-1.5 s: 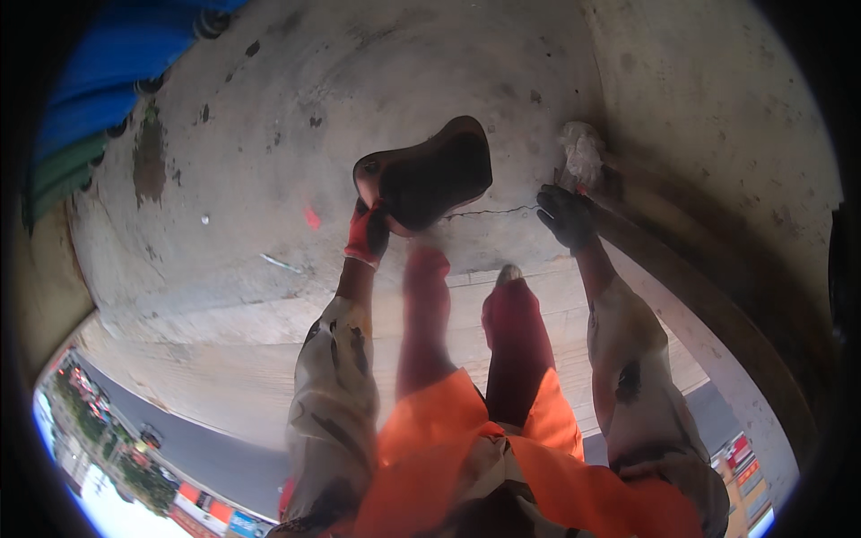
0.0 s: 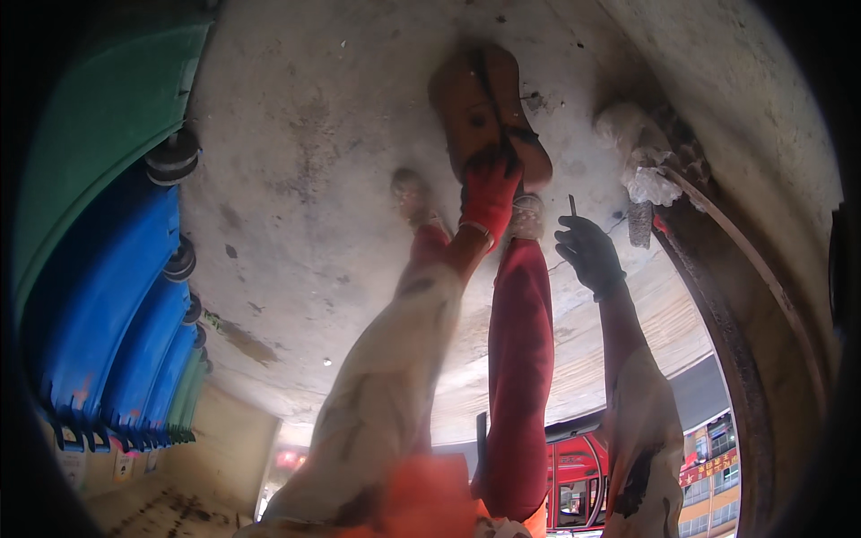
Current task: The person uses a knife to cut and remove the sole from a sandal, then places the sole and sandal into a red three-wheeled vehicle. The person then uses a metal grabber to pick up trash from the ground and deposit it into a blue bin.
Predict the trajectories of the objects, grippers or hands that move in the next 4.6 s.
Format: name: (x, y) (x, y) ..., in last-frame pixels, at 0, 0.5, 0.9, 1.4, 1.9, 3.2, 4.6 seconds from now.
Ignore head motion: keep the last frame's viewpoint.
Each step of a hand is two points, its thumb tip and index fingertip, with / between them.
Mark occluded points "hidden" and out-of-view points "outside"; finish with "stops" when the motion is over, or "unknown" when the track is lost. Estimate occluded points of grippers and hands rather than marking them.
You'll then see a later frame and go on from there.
small thin knife: (572, 207) (562, 167) (516, 117) (500, 103) (480, 105) hidden hidden
left hand: (504, 191)/(514, 164) (409, 226)/(402, 228) (420, 121)/(412, 113) (450, 90)/(446, 75) (448, 83)/(450, 74) (453, 86)/(447, 80) (446, 90)/(446, 76)
right hand: (562, 246)/(562, 221) (563, 186)/(554, 184) (523, 113)/(524, 124) (501, 83)/(508, 85) (484, 74)/(490, 78) (502, 185)/(506, 183) (473, 80)/(472, 81)

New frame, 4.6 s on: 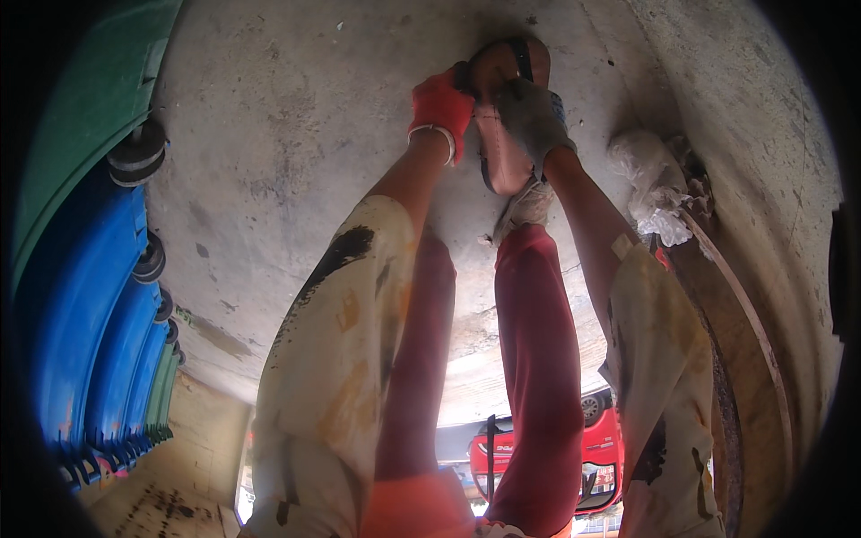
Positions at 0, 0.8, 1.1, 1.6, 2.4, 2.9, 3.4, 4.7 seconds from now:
brown padded sandal-like piece with black strap: (510, 114) (514, 118) (512, 105) (517, 105) (511, 116) (508, 108) (474, 115) (482, 119)
small thin knife: hidden hidden hidden hidden hidden (518, 104) (501, 119) (492, 183)
left hand: (467, 93)/(468, 77) (472, 95)/(472, 79) (472, 89)/(469, 79) (470, 88)/(468, 80) (489, 114)/(467, 108) (494, 133)/(475, 127) (442, 142)/(442, 139) (467, 149)/(459, 161)
right hand: (503, 89)/(498, 88) (497, 94)/(502, 89) (485, 108)/(496, 103) (496, 151)/(506, 139) (519, 206)/(523, 207) (527, 123)/(526, 123) (514, 127)/(513, 123) (505, 186)/(503, 186)

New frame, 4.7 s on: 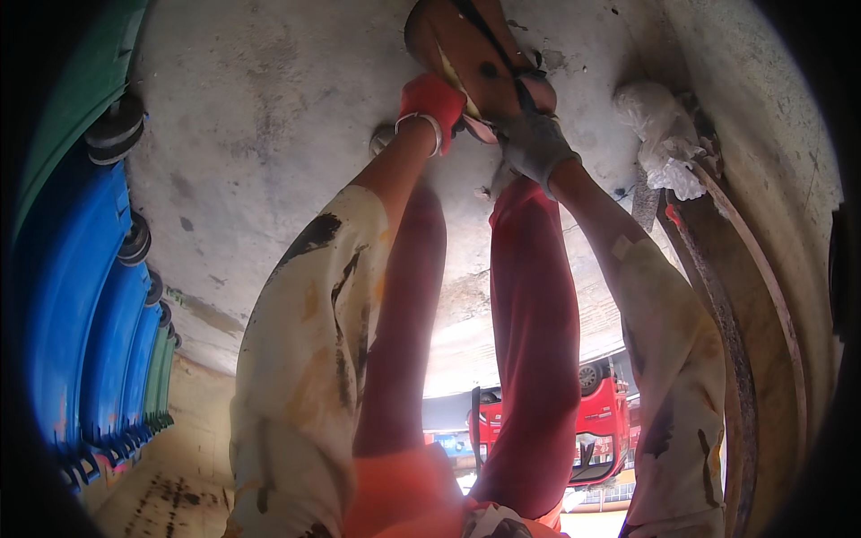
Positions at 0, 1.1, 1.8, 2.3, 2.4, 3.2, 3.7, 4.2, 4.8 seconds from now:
brown padded sandal-like piece with black strap: (478, 61) (461, 49) (446, 32) (440, 31) (441, 31) (434, 37) (429, 38) (428, 36) (434, 41)
small thin knife: (490, 128) (460, 126) (446, 108) (415, 97) (431, 104) (457, 129) (429, 114) (436, 115) (438, 113)
left hand: (461, 91)/(453, 105) (441, 92)/(431, 98) (395, 55)/(384, 63) (383, 80)/(379, 65) (388, 65)/(380, 65) (375, 71)/(372, 64) (377, 67)/(373, 71) (373, 73)/(374, 70) (407, 95)/(399, 99)
right hand: (504, 131)/(501, 131) (479, 144)/(480, 138) (456, 125)/(451, 114) (424, 108)/(421, 96) (441, 114)/(438, 101) (465, 142)/(468, 140) (442, 128)/(438, 119) (453, 127)/(451, 120) (454, 118)/(454, 113)

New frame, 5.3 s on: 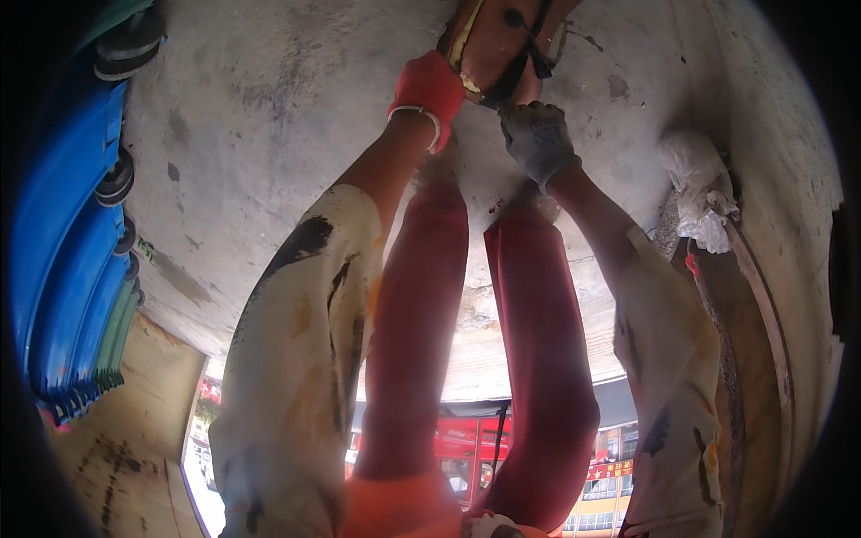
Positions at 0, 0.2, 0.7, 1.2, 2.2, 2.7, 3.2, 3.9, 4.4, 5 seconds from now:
brown padded sandal-like piece with black strap: (503, 34) (512, 36) (511, 34) (510, 35) (508, 36) (509, 37) (514, 42) (512, 44) (517, 50) (503, 55)
small thin knife: (491, 108) (549, 128) (550, 133) (535, 132) (500, 107) (504, 114) (507, 122) (507, 124) (502, 128) (515, 138)
left hand: (453, 76)/(439, 71) (453, 82)/(439, 74) (438, 99)/(437, 76) (440, 102)/(438, 79) (479, 90)/(476, 111) (470, 101)/(463, 112) (489, 110)/(487, 129) (482, 108)/(479, 130) (486, 119)/(483, 132) (457, 110)/(465, 118)
right hand: (511, 122)/(510, 118) (554, 145)/(553, 141) (555, 154)/(553, 150) (547, 150)/(545, 146) (515, 120)/(514, 114) (508, 122)/(509, 118) (524, 138)/(526, 133) (525, 143)/(525, 144) (519, 148)/(522, 147) (531, 160)/(533, 161)

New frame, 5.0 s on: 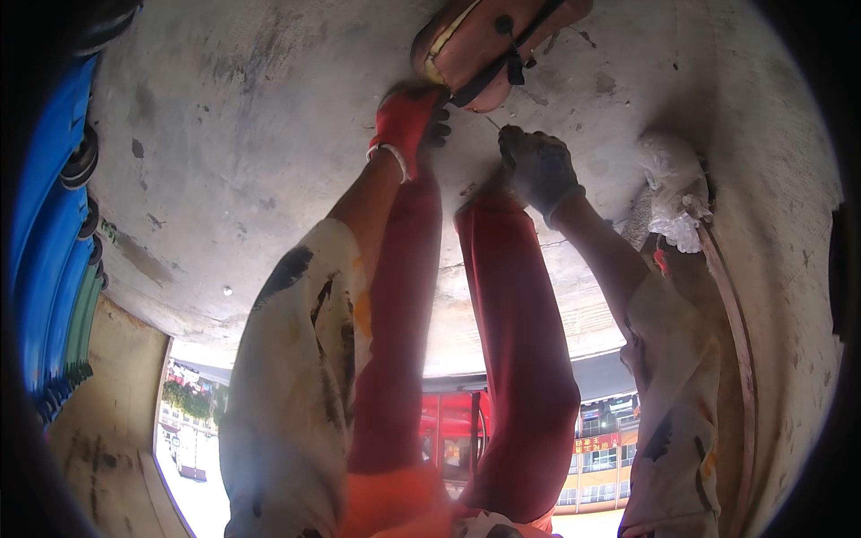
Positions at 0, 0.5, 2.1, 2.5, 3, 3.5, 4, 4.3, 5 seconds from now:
brown padded sandal-like piece with black strap: (490, 39) (487, 34) (494, 43) (492, 44) (473, 37) (501, 23) (493, 25) (491, 23) (510, 43)
small thin knife: (494, 124) (463, 105) hidden (469, 124) (499, 108) (534, 92) (545, 18) hidden hidden
left hand: (435, 91)/(442, 100) (442, 106)/(448, 109) (447, 115)/(440, 115) (451, 110)/(453, 121) (415, 94)/(414, 106) (462, 59)/(435, 33) (512, 68)/(500, 65) (522, 70)/(509, 64) (471, 28)/(452, 4)
right hand: (509, 146)/(510, 147) (476, 121)/(478, 116) (473, 149)/(473, 134) (489, 143)/(489, 133) (512, 161)/(515, 158) (550, 96)/(547, 96) (530, 30)/(529, 36) (503, 28)/(500, 45) (554, 68)/(549, 74)

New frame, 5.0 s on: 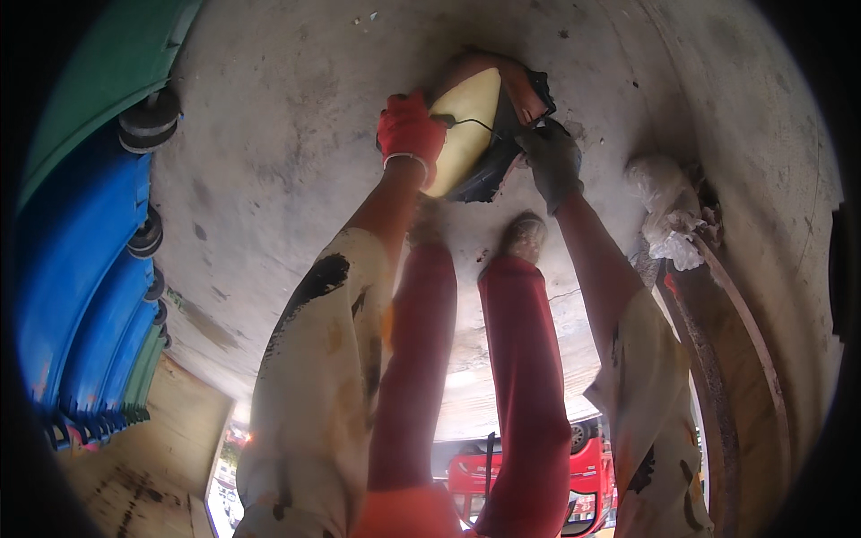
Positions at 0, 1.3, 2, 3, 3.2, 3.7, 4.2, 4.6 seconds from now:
brown padded sandal-like piece with black strap: (475, 125) (470, 155) (467, 156) stops
small thin knife: hidden (570, 188) (555, 174) (556, 219) (536, 186) (537, 200) (533, 201) (540, 218)
left hand: (440, 122)/(422, 104) (481, 147)/(483, 138) (507, 172)/(496, 163) (500, 201)/(497, 192) (501, 203)/(499, 195) (488, 218)/(487, 211) (468, 227)/(470, 218) (460, 228)/(460, 216)
right hand: (516, 136)/(517, 141) (578, 202)/(567, 201) (566, 186)/(557, 173) (565, 230)/(560, 225) (546, 194)/(542, 185) (550, 218)/(547, 212) (545, 218)/(542, 210) (551, 234)/(549, 229)

